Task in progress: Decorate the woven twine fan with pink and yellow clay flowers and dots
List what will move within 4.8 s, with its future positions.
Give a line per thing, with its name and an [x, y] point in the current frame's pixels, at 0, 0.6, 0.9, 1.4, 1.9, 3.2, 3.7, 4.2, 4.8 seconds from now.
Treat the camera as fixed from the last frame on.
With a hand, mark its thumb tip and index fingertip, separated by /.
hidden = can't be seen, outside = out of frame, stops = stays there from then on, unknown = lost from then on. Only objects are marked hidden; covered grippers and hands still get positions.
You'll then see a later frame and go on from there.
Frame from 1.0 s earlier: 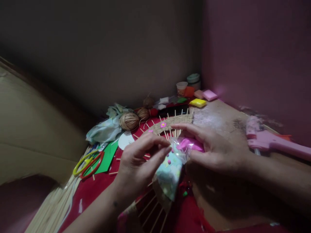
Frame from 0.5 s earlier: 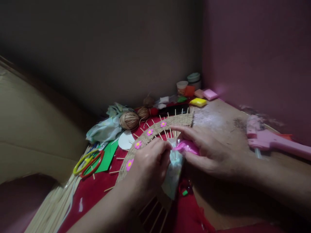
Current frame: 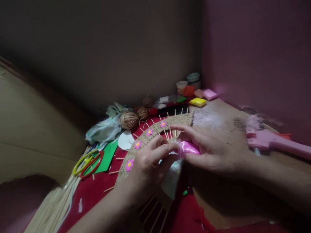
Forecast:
bright pink clay in clear plastic wrapper: [188, 150] [186, 154] [186, 153] [186, 153] [188, 144] [190, 144] stops
left hand: [176, 155]/[181, 150] [179, 159]/[178, 164] [179, 154]/[180, 157] [176, 157]/[175, 162] [165, 144]/[164, 146] [163, 140]/[165, 136] [158, 134]/[162, 140] [160, 136]/[159, 141] [162, 141]/[164, 131]
right hand: [183, 153]/[168, 129] [185, 161]/[165, 132] [187, 158]/[168, 129] [185, 157]/[168, 128] [190, 149]/[171, 123] [191, 148]/[172, 123] stops

